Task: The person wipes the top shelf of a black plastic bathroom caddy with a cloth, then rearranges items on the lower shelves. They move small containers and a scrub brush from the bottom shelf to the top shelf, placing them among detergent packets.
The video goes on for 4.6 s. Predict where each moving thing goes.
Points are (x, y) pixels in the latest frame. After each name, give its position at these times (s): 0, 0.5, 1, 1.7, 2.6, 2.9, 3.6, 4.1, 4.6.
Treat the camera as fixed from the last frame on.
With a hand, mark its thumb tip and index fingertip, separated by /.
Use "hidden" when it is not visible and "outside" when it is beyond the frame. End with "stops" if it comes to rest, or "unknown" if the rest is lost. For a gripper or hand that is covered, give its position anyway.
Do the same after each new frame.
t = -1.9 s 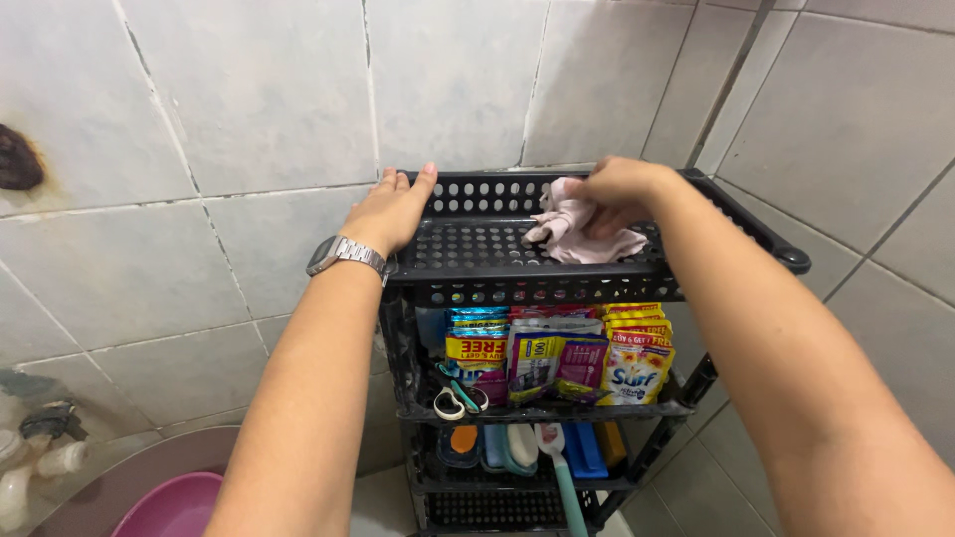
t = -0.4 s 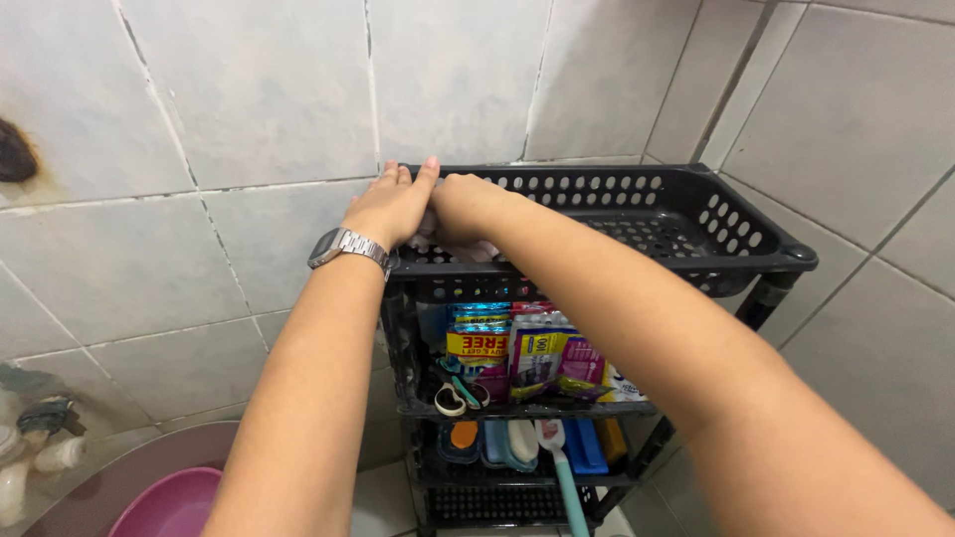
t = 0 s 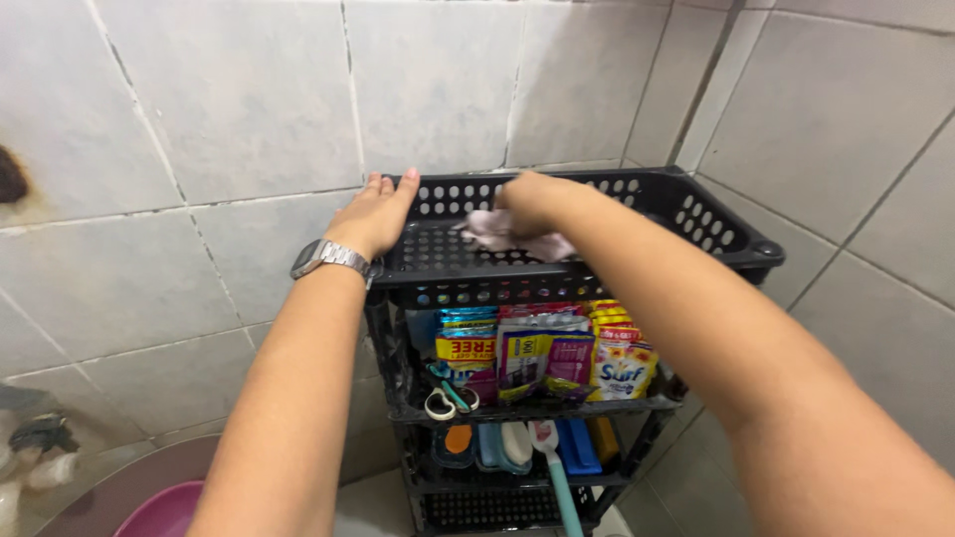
pale pink cleaning cloth: (510, 236) (623, 226) (517, 235) (455, 243) (631, 229) (645, 236) (607, 244) (419, 247) (432, 245)
right hand: (475, 224)/(508, 239) (618, 224)/(618, 211) (510, 233)/(520, 233) (441, 238)/(420, 221) (621, 226)/(608, 205) (635, 241)/(621, 210) (603, 259)/(611, 220) (419, 267)/(428, 244) (428, 262)/(446, 238)

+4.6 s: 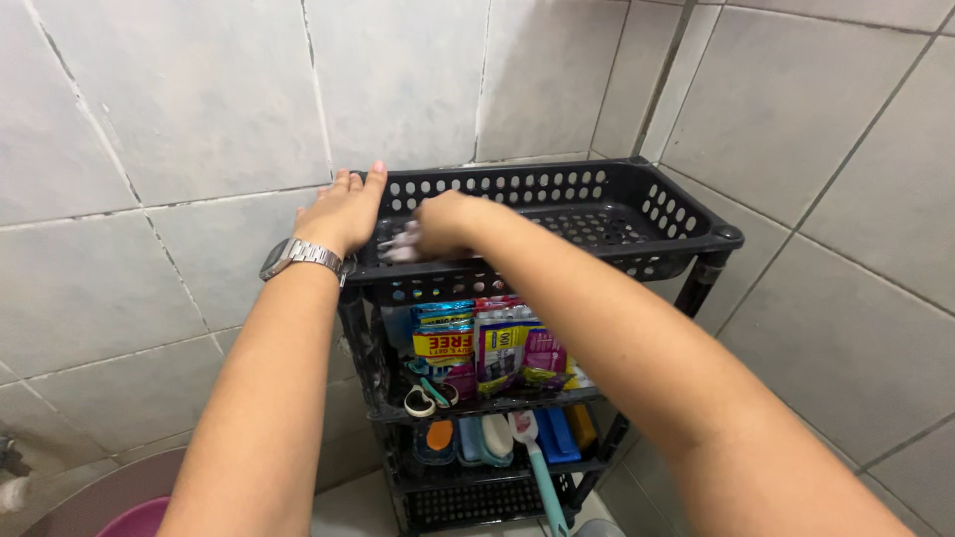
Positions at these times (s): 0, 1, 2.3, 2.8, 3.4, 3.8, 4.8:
pale pink cleaning cloth: (401, 245) (602, 229) (376, 252) (529, 236) (599, 230) (578, 227) (395, 260)
right hand: (398, 262)/(415, 237) (614, 249)/(615, 218) (389, 251)/(401, 247) (522, 245)/(538, 233) (622, 237)/(633, 232) (579, 229)/(588, 229) (410, 259)/(371, 266)

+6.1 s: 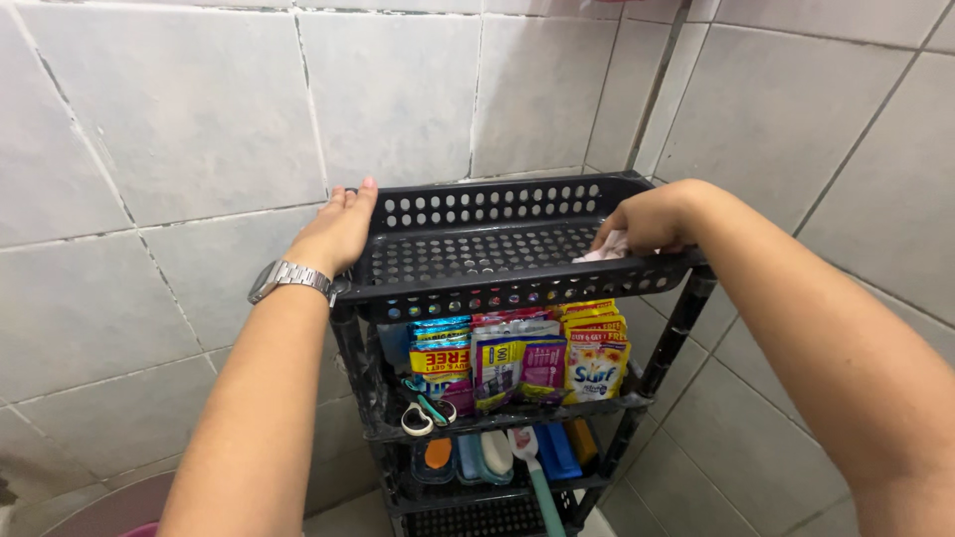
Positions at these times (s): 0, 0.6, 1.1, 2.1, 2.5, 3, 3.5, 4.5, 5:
pale pink cleaning cloth: (607, 249) (602, 243) (596, 236) (463, 256) (471, 214) (577, 188) (562, 266) (439, 317) (443, 309)
left hand: (371, 183)/(350, 190) (375, 188)/(352, 192) (384, 189)/(355, 193) (362, 174)/(340, 189) (317, 166)/(331, 197) (289, 222)/(317, 214) (403, 258)/(393, 233) (381, 270)/(374, 288) (385, 273)/(377, 291)
right hand: (648, 254)/(600, 255) (630, 247)/(593, 230) (614, 234)/(587, 219) (475, 275)/(445, 249) (496, 230)/(476, 185) (586, 211)/(605, 151) (553, 296)/(603, 254) (416, 345)/(399, 325) (409, 338)/(384, 319)

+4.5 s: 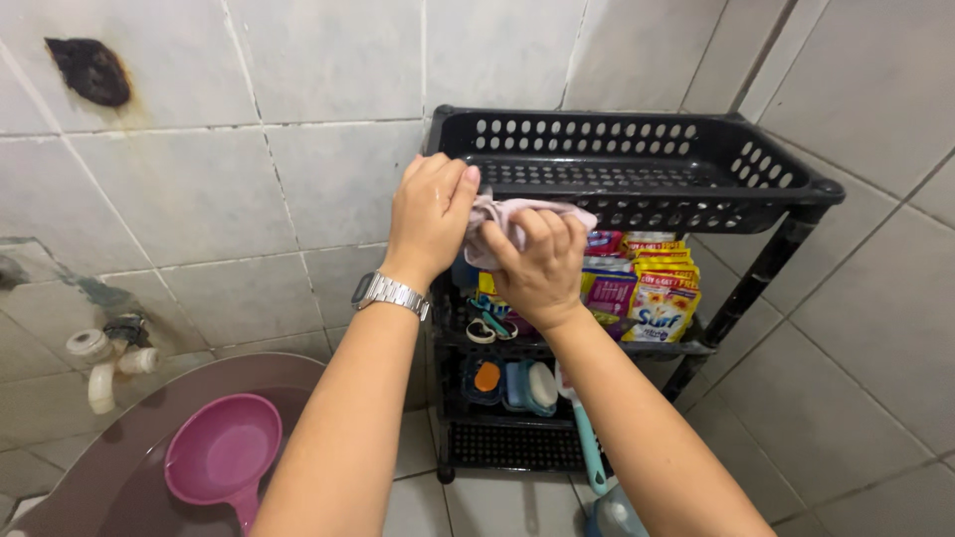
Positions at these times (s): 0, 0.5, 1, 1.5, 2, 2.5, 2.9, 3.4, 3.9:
pale pink cleaning cloth: (519, 221) (524, 215) (537, 227) (701, 226) (719, 231) (638, 229) (522, 226) (546, 228) (711, 235)
right hand: (494, 246)/(484, 221) (488, 240)/(470, 217) (520, 242)/(506, 222) (699, 244)/(695, 216) (713, 252)/(708, 221) (618, 239)/(615, 217) (493, 243)/(482, 215) (528, 247)/(520, 224) (704, 245)/(718, 220)

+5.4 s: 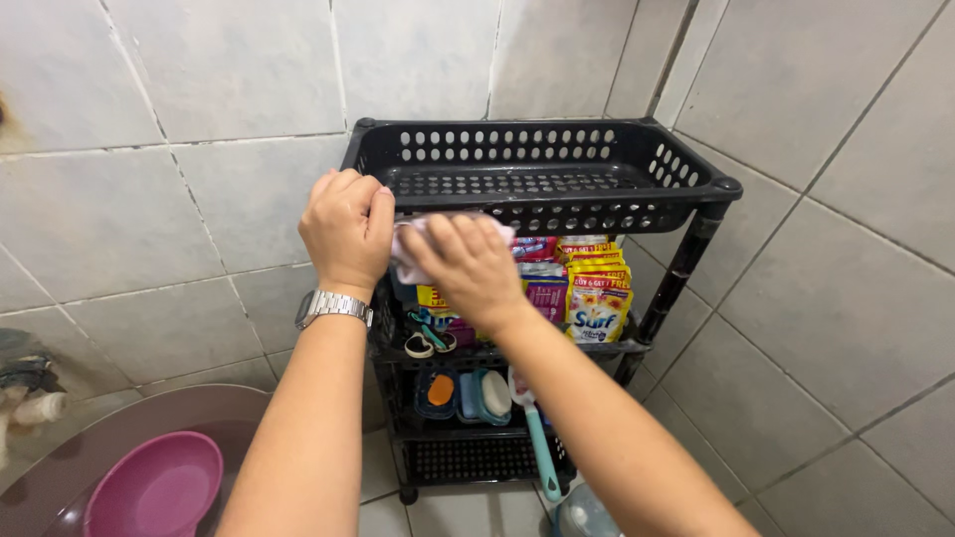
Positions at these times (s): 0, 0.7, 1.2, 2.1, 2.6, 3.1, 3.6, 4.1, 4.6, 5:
pale pink cleaning cloth: (442, 239) (631, 226) (589, 235) (414, 247) (541, 235) (617, 228) (627, 234) (619, 279) (599, 246) (555, 247)
right hand: (429, 256)/(409, 225) (624, 242)/(639, 209) (582, 249)/(601, 213) (407, 252)/(394, 220) (546, 245)/(551, 215) (616, 240)/(633, 208) (625, 250)/(648, 215) (643, 272)/(653, 250) (646, 230)/(627, 201) (603, 227)/(580, 206)

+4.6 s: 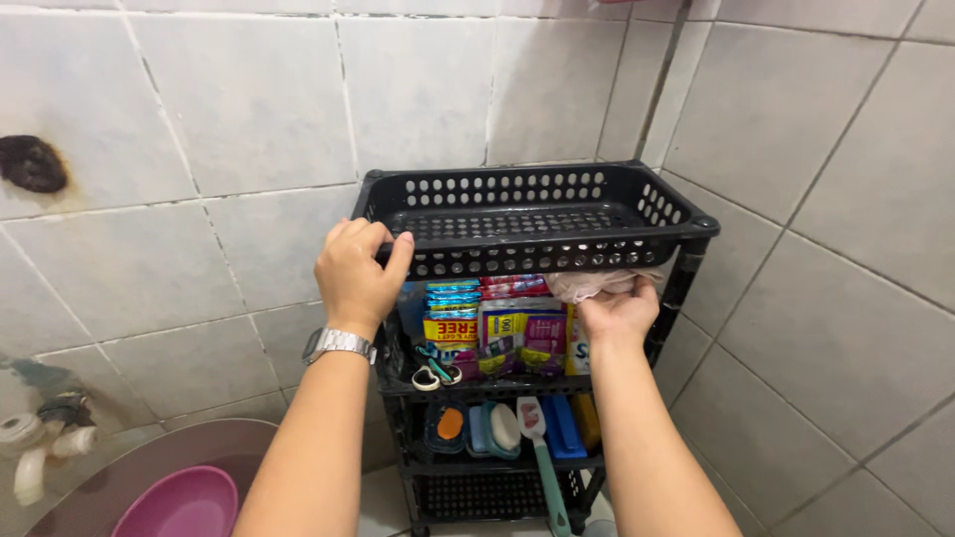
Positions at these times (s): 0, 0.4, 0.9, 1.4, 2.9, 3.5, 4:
pale pink cleaning cloth: (597, 283) (556, 285) (456, 295) (416, 302) (511, 291) stops
left hand: (407, 233)/(387, 251) (401, 231)/(383, 250) (400, 235)/(384, 254) (393, 237)/(383, 255) (452, 196)/(430, 180) stops
right hand: (641, 268)/(621, 241) (600, 266)/(578, 246) (500, 268)/(478, 255) (448, 260)/(421, 247) (553, 253)/(528, 239) (449, 237)/(425, 214) (550, 254)/(528, 243)

